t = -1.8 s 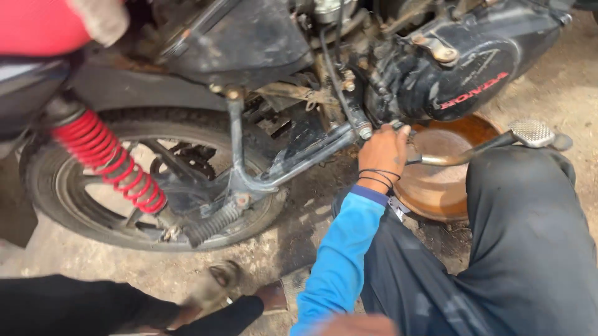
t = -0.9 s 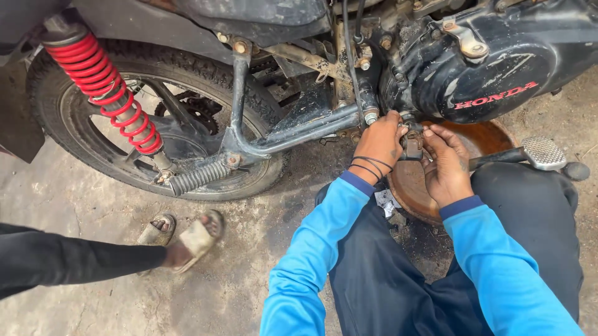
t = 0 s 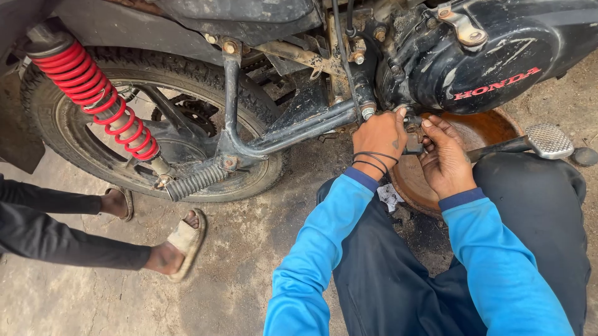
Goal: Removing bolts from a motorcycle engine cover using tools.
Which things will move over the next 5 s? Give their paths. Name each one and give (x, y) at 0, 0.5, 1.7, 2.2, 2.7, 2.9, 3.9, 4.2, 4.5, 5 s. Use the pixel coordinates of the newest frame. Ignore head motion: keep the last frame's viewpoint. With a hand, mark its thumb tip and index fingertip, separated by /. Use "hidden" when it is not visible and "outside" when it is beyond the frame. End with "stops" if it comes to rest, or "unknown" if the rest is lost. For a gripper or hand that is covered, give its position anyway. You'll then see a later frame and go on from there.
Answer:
left hand: (403, 110)/(396, 127) (405, 114)/(394, 131) (404, 111)/(390, 113) (406, 121)/(395, 115) (404, 130)/(393, 119) (395, 133)/(395, 117) (398, 119)/(392, 121) (394, 121)/(391, 112) (394, 124)/(389, 119) (409, 139)/(401, 127)
right hand: (426, 124)/(431, 118) (427, 126)/(432, 119) (423, 119)/(431, 110) (424, 126)/(433, 117) (426, 126)/(434, 119) (426, 126)/(431, 121) (400, 129)/(397, 108) (395, 124)/(394, 98) (396, 118)/(383, 97) (405, 117)/(399, 93)

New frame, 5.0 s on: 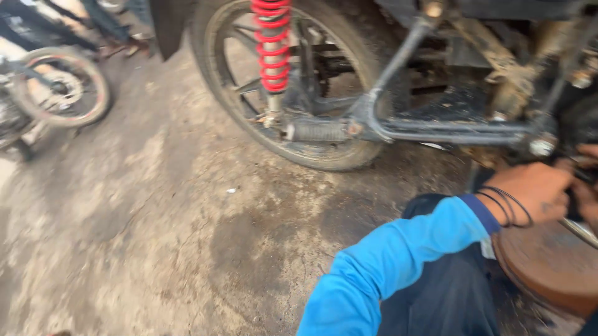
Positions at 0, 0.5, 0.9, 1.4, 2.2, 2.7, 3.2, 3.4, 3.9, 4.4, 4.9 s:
left hand: (563, 201)/(555, 183) (561, 186)/(553, 181) (548, 190)/(544, 181) (549, 181)/(545, 172) (540, 181)/(544, 156) (551, 176)/(565, 144) (559, 179)/(558, 156) (565, 181)/(562, 169) (561, 188)/(566, 156) (554, 172)/(551, 156) (559, 165)/(541, 156)
right hand: (558, 174)/(569, 145) (571, 166)/(568, 145) (564, 172)/(569, 144) (566, 171)/(569, 145) (555, 169)/(561, 143) (564, 161)/(576, 143) (552, 172)/(570, 137) (562, 154)/(569, 145) (592, 174)/(593, 154) outside/(594, 159) (587, 181)/(574, 169)

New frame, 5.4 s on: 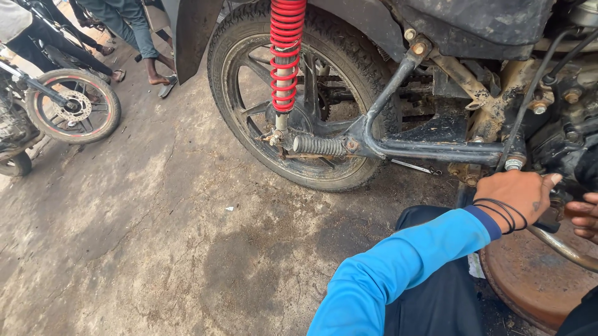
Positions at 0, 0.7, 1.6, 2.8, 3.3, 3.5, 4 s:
black kick-start lever: (548, 224) hidden (525, 216) (519, 211) (506, 210) (500, 210) (499, 211)
left hand: (557, 180)/(533, 200) (527, 199)/(521, 178) (535, 182)/(521, 173) (535, 186)/(548, 181) (533, 190)/(541, 180) (533, 190)/(539, 179) (523, 191)/(541, 181)
right hand: (593, 212)/(582, 200) outside outside outside outside outside outside

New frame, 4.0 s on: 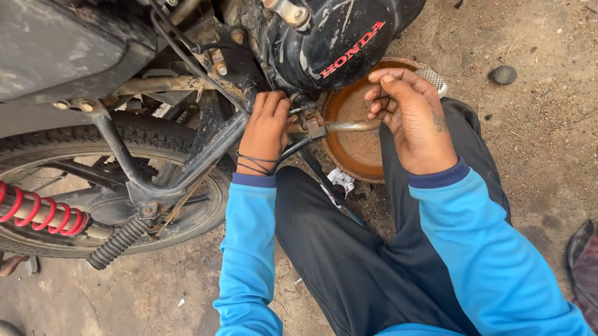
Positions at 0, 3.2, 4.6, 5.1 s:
black kick-start lever: (292, 149) (311, 125) (309, 135) (294, 152)
left hand: (290, 119)/(289, 103) (301, 94)/(301, 89) (309, 115)/(297, 92) (292, 127)/(284, 103)
right hand: (387, 80)/(374, 79) (305, 107)/(297, 96) (296, 113)/(279, 97) (295, 116)/(278, 102)

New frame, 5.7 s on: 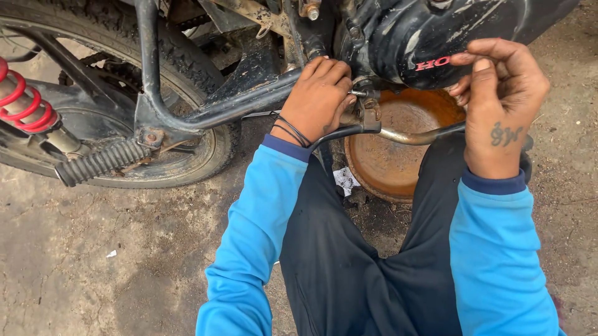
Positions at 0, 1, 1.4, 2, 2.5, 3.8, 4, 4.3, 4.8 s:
black kick-start lever: (332, 135) (343, 128) (354, 128) (350, 130) (350, 131) hidden hidden hidden (332, 112)
small steel bolt: (360, 93) (363, 90) (362, 92) (363, 94) (363, 94) hidden hidden hidden (430, 130)
left hand: (353, 99)/(348, 91) (349, 97)/(357, 79) (356, 102)/(356, 84) (361, 104)/(356, 81) (362, 103)/(359, 80) unknown
right hand: (482, 55)/(475, 48) (459, 62)/(446, 54) (457, 65)/(446, 58) (444, 72)/(435, 65) (440, 76)/(432, 69) (394, 103)/(398, 84) (369, 103)/(372, 83) (335, 120)/(332, 111) (438, 105)/(439, 94)

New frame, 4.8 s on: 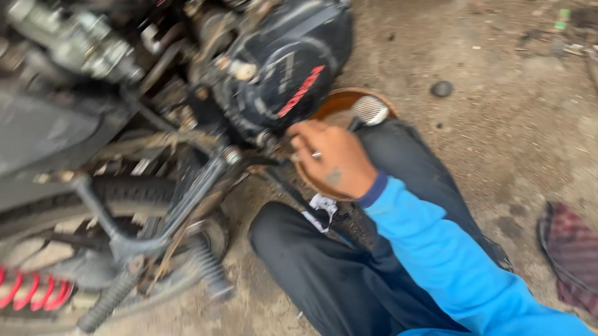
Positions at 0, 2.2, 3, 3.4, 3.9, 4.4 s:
black kick-start lever: (213, 201) outside (251, 320) (264, 283) stops
small steel bolt: (316, 155) hidden (209, 286) (209, 286) (209, 286) hidden
blue T-handle socket wrench: (287, 313) (287, 313) (287, 313) (287, 313) (285, 253) (301, 212)
left hand: (96, 325)/(98, 324) outside (246, 308)/(249, 321) (243, 298)/(231, 295) (304, 279)/(288, 267) (206, 210)/(195, 195)
right hand: (299, 141)/(295, 132) (349, 100)/(365, 103) (393, 193)/(372, 188) (350, 278)/(321, 290) (304, 257)/(293, 264) (404, 221)/(404, 223)

